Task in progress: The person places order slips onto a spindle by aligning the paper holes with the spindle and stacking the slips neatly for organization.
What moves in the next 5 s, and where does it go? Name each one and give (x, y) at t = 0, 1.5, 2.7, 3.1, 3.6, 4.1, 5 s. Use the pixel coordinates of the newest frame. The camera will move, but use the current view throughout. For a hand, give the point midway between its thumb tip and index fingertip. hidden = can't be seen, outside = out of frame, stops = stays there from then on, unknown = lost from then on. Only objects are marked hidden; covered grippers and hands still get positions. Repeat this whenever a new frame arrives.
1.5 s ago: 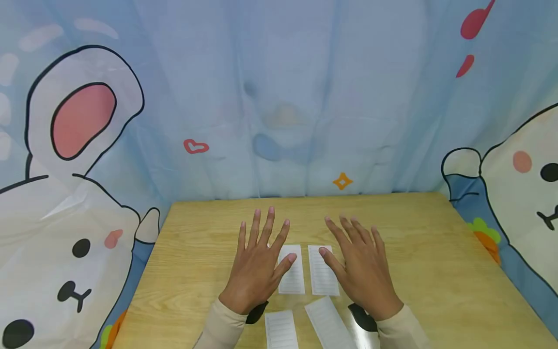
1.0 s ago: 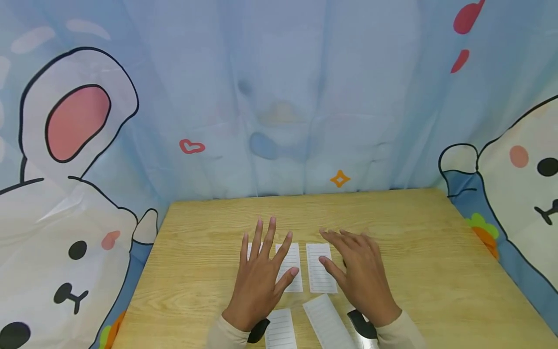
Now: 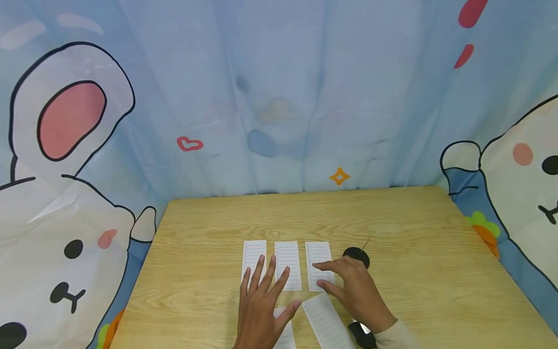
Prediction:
white lined order slip: (327, 321) (328, 325) (328, 328) (326, 328) (324, 324) (319, 314) (305, 293)
white lined order slip: (320, 265) (320, 265) (311, 267) (308, 263) stops
left hand: (310, 282) (328, 318) unknown
right hand: (329, 271) (329, 291) (336, 295) (334, 293) (334, 289) (334, 279) (335, 261)

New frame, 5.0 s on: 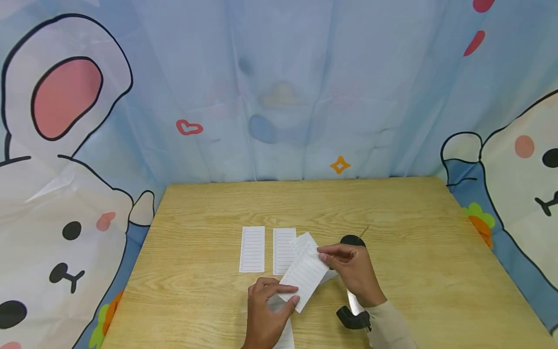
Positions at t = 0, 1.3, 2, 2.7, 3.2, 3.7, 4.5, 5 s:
white lined order slip: (303, 279) (303, 266) (307, 258) (319, 248) (327, 245) (335, 241) (341, 238) (346, 235)
left hand: (314, 289) (299, 268) (301, 255) (311, 243) (320, 240) (328, 233) (336, 226) (340, 221)
right hand: (333, 249) (336, 250) (343, 244) (356, 235) (367, 233) (375, 230) (381, 227) (386, 222)

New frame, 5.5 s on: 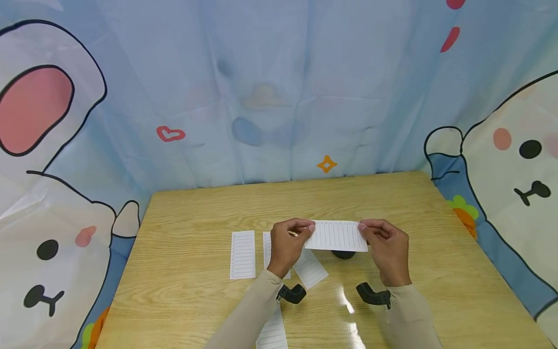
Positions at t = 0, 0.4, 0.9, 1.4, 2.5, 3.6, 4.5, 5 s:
white lined order slip: (336, 236) (336, 236) (335, 237) (333, 239) (330, 243) (327, 248) stops
left hand: (329, 223) (329, 224) (329, 225) (328, 226) (327, 231) (325, 236) (324, 238) (323, 241)
right hand: (373, 222) (373, 223) (373, 224) (371, 226) (367, 231) (363, 237) (361, 240) (360, 241)

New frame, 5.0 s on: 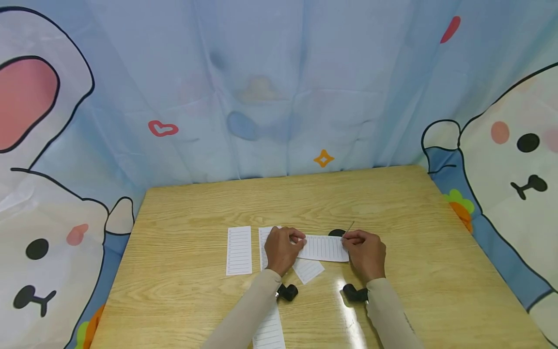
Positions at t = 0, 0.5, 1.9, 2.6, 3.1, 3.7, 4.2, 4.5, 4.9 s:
left hand: (320, 236) (320, 237) (322, 228) (319, 233) (314, 238) (303, 246) (296, 256) (291, 261) (286, 270)
right hand: (357, 236) (357, 237) (363, 225) (359, 221) (349, 224) (332, 232) (320, 238) (316, 241) (309, 247)

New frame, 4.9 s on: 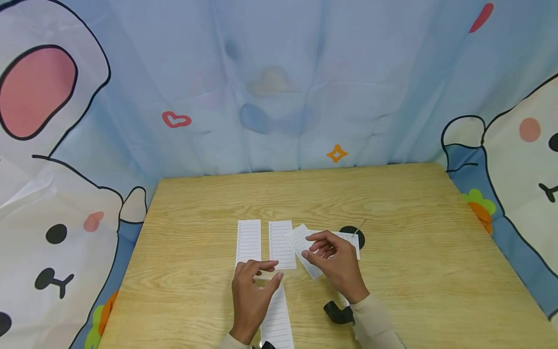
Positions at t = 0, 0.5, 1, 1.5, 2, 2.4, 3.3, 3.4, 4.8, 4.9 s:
left hand: (296, 265) (289, 270) (288, 282) (289, 292) (288, 296) stops
right hand: (319, 243) (311, 249) (304, 259) (299, 270) (294, 278) (293, 281) stops

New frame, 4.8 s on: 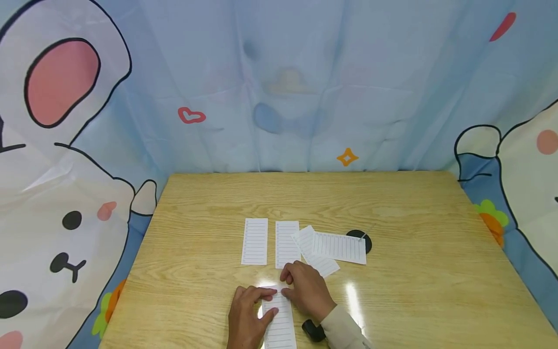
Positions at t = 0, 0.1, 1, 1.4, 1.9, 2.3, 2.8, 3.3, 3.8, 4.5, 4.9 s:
white lined order slip: (279, 319) (279, 319) (279, 319) (278, 315) (282, 305) (281, 296) (279, 289) (277, 280) stops
left hand: (292, 297) (292, 297) (291, 299) (291, 297) (290, 297) (290, 294) (290, 293) (287, 290) (281, 286) stops
right hand: (298, 284) (298, 285) (294, 287) (298, 282) (304, 275) (305, 270) (306, 264) (310, 258) stops

